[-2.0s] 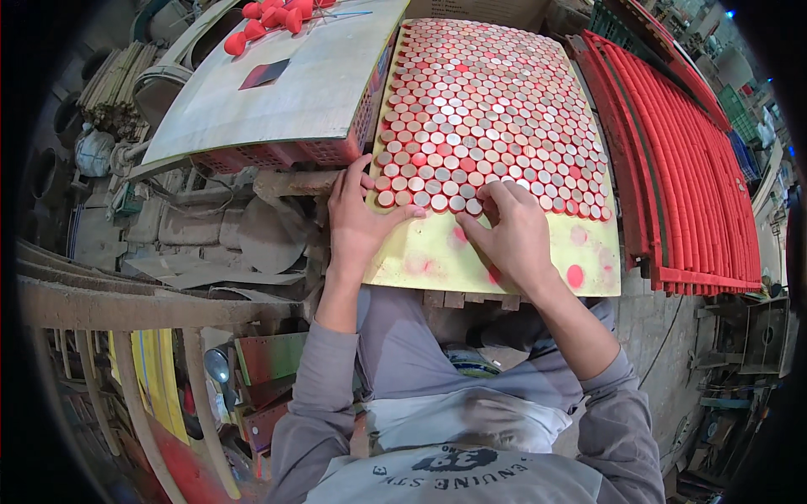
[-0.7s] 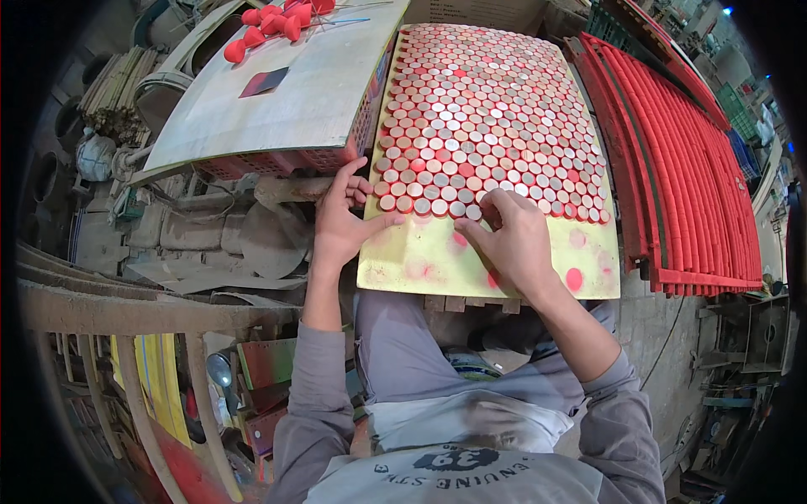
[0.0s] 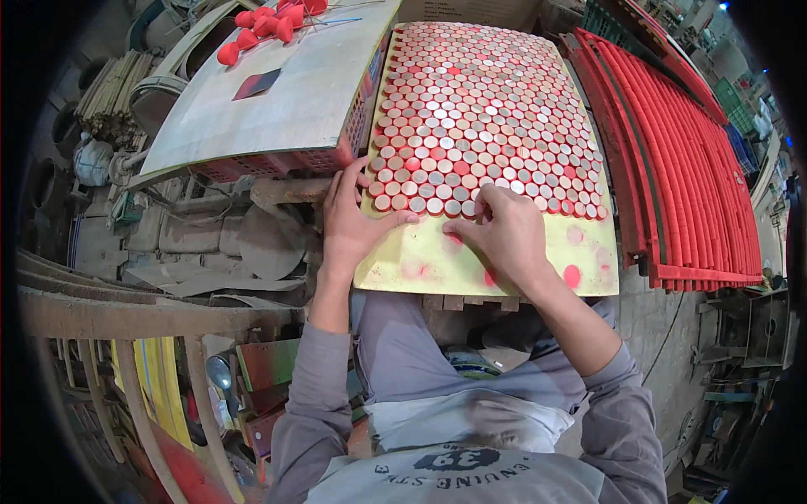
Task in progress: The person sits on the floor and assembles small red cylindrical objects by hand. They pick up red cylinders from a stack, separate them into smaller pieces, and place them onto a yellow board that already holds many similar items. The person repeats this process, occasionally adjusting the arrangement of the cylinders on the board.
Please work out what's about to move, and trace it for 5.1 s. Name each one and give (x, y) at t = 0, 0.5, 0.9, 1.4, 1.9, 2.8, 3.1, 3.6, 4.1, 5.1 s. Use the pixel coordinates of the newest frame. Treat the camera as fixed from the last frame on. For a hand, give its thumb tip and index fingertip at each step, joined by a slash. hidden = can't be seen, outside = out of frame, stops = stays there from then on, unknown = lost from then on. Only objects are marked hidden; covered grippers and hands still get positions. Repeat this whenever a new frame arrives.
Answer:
red-rimmed wooden disc: hidden hidden hidden hidden hidden (642, 251) (661, 351) (533, 321) (463, 242) (486, 210)
red-rimmed wooden disc: hidden hidden hidden hidden hidden (661, 250) (674, 359) (600, 333) (486, 219) (500, 218)
left hand: (413, 218)/(368, 159) (405, 223)/(365, 164) (396, 233)/(374, 185) (543, 288)/(544, 261) (601, 270)/(599, 241) (610, 275)/(613, 226) (622, 361)/(654, 344) (527, 325)/(509, 318) (464, 248)/(444, 220) (481, 238)/(475, 209)
right hand: (453, 228)/(483, 216) (453, 261)/(491, 240) (548, 408)/(545, 370) (650, 202)/(654, 185) (585, 32)/(601, 42) (642, 277)/(641, 236) (645, 376)/(646, 341) (578, 324)/(583, 304) (486, 228)/(501, 220) (498, 231)/(514, 225)

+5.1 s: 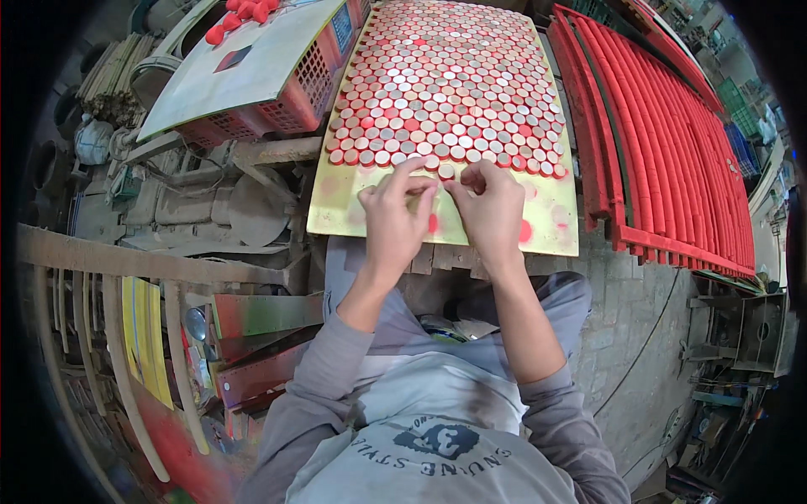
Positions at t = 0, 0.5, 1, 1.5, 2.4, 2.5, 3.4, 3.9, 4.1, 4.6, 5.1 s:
left hand: (430, 191)/(423, 163) (427, 177)/(409, 139) (456, 186)/(447, 120) (452, 176)/(447, 119) (422, 141)/(410, 91) (422, 141)/(410, 91) (463, 234)/(486, 184) (443, 274)/(465, 225) (438, 278)/(455, 230) (434, 280)/(453, 237) (431, 280)/(451, 241)
right hand: (449, 187)/(466, 181) (456, 176)/(468, 174) (501, 287)/(507, 290) (538, 324)/(537, 327) (530, 313)/(531, 318) (530, 314)/(530, 318) (625, 177)/(641, 194) (624, 173)/(639, 193) (626, 172)/(640, 191) (630, 174)/(643, 192) (637, 174)/(646, 193)

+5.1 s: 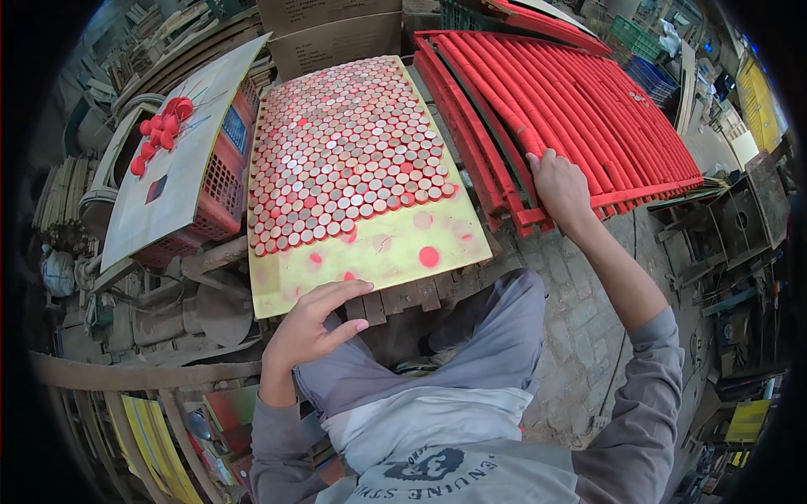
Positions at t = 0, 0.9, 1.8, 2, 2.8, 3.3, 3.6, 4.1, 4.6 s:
red cylinder of stacked discs: hidden (530, 137) (382, 274) (361, 273) (378, 280) (290, 289) (311, 283) (374, 284) (427, 294)
red cylinder of stacked discs: hidden hidden (447, 219) (395, 186) (337, 208) (340, 222) (362, 137) (347, 153) (347, 153)
left hand: (364, 327)/(368, 289) (365, 325)/(370, 288) (400, 278)/(391, 250) (373, 275)/(369, 249) (383, 277)/(376, 256) (293, 286)/(284, 266) (318, 281)/(311, 262) (386, 292)/(373, 265) (438, 303)/(432, 278)
right hand: (529, 156)/(547, 168) (535, 144)/(555, 164) (401, 198)/(443, 219) (363, 174)/(402, 175) (396, 263)/(392, 238) (348, 229)/(353, 209) (368, 144)/(374, 130) (403, 279)/(397, 246) (448, 298)/(442, 277)

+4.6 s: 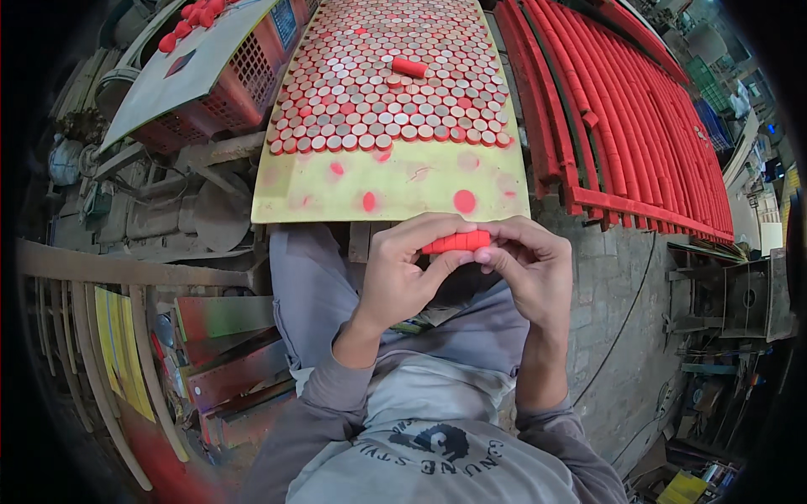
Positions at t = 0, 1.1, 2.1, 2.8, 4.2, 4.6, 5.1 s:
red cylinder of stacked discs: (455, 242) (454, 245) (463, 245) (454, 255) (341, 196) stops
red-rimmed wooden disc: hidden hidden hidden (484, 250) (398, 143) stops
red-rimmed wooden disc: hidden hidden hidden (499, 253) (431, 155) (424, 146) (420, 145)
left hand: (464, 255)/(466, 226) (463, 260)/(461, 227) (461, 260)/(457, 229) (466, 265)/(460, 230) (359, 206)/(353, 177) (354, 218)/(358, 189) (351, 216)/(355, 187)
right hand: (477, 253)/(478, 227) (473, 251)/(469, 231) (468, 255)/(466, 225) (485, 263)/(488, 233) (427, 162)/(443, 147) (425, 159)/(441, 155) (420, 161)/(441, 154)

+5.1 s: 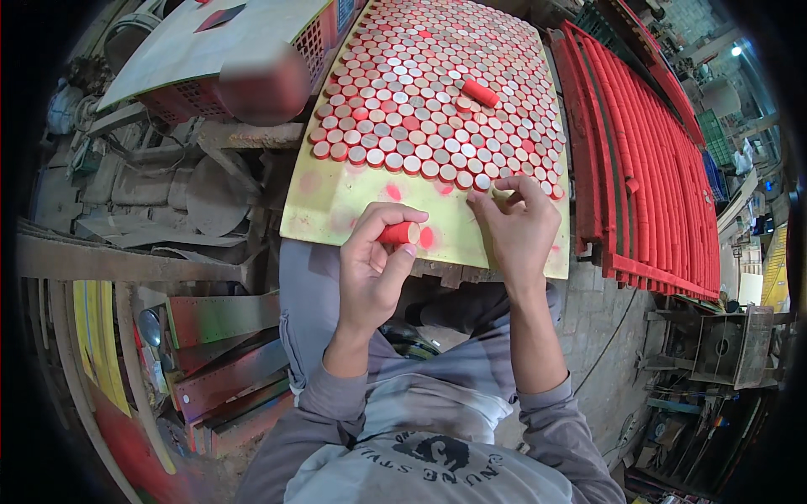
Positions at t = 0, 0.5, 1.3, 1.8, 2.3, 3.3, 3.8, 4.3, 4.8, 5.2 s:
red cylinder of stacked discs: (398, 233) (395, 232) (419, 238) (477, 271) (494, 276) (503, 286) (508, 303) (503, 303) (501, 295) (488, 299)
left hand: (408, 251)/(418, 220) (407, 250)/(415, 218) (433, 254)/(427, 215) (467, 291)/(468, 253) (491, 302)/(479, 282) (493, 310)/(493, 268) (490, 320)/(498, 281) (485, 317)/(493, 283) stops
right hand: (475, 196)/(499, 195) (472, 196)/(499, 196) (473, 214)/(488, 207) (487, 291)/(497, 254) (512, 273)/(509, 247) (519, 283)/(515, 261) (498, 326)/(518, 286) (499, 320)/(511, 285) stops

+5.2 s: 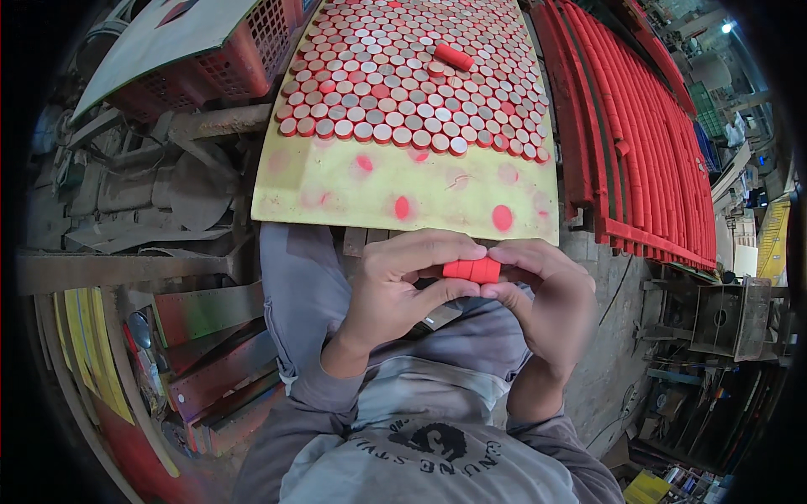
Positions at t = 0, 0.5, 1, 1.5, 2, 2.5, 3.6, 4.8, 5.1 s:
red cylinder of stacked discs: (472, 270) (476, 270) (478, 282) (447, 249) (407, 222) (453, 245) (463, 268) (445, 241) (448, 242)
red-rimmed wooden disc: hidden hidden (504, 283) (504, 200) (477, 153) stops
red-rimmed wooden disc: hidden hidden hidden hidden hidden hidden (485, 275) (492, 155) (492, 155)
red-rimmed wooden disc: hidden hidden hidden hidden hidden hidden (498, 273) (518, 168) (511, 158)
left hand: (469, 285)/(477, 249) (475, 283)/(477, 250) (481, 296)/(482, 262) (458, 270)/(456, 226) (420, 242)/(412, 201) (458, 259)/(455, 216) (465, 282)/(470, 250) (452, 261)/(448, 221) (455, 261)/(451, 219)
right hand: (485, 287)/(493, 249) (485, 287)/(494, 251) (494, 295)/(497, 266) (498, 213)/(500, 190) (482, 163)/(495, 160) (461, 256)/(471, 222) (488, 279)/(483, 255) (511, 177)/(526, 164) (514, 169)/(526, 156)

